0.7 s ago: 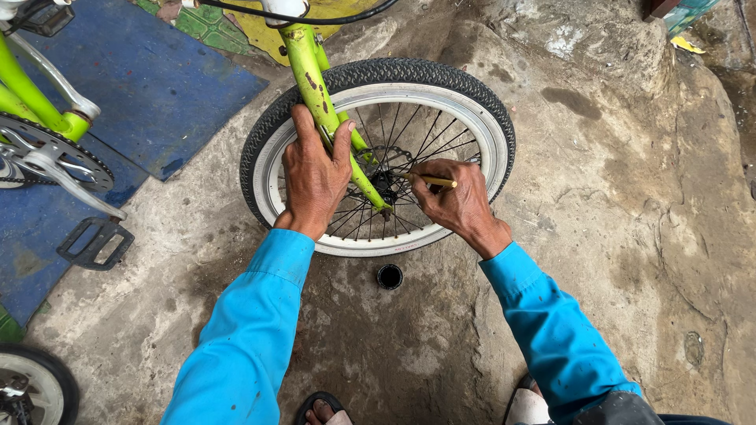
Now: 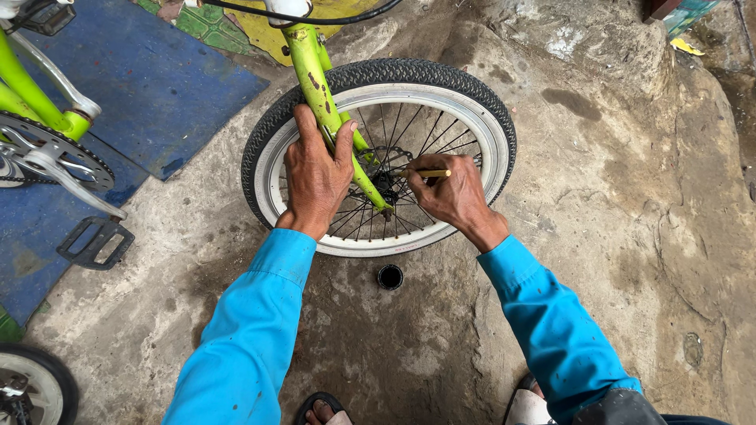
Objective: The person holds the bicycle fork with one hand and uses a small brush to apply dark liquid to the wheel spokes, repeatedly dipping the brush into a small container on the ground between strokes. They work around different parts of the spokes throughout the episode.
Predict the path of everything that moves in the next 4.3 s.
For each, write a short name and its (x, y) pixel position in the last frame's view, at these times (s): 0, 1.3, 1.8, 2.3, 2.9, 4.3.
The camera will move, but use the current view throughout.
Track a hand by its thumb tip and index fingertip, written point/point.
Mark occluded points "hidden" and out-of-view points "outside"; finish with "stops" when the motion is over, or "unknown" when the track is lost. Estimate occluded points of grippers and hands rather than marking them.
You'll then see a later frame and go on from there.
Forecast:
small wooden-handled paintbrush: (423, 174) (423, 175) (471, 199) (449, 211) (441, 208) (456, 175)
left hand: (353, 126)/(323, 118) (352, 127)/(320, 114) (348, 126)/(315, 116) (338, 128)/(305, 126) (341, 127)/(307, 124) (350, 126)/(317, 120)
right hand: (414, 176)/(411, 172) (416, 176)/(413, 174) (469, 189)/(463, 188) (442, 198)/(438, 194) (431, 194)/(430, 187) (442, 165)/(443, 168)

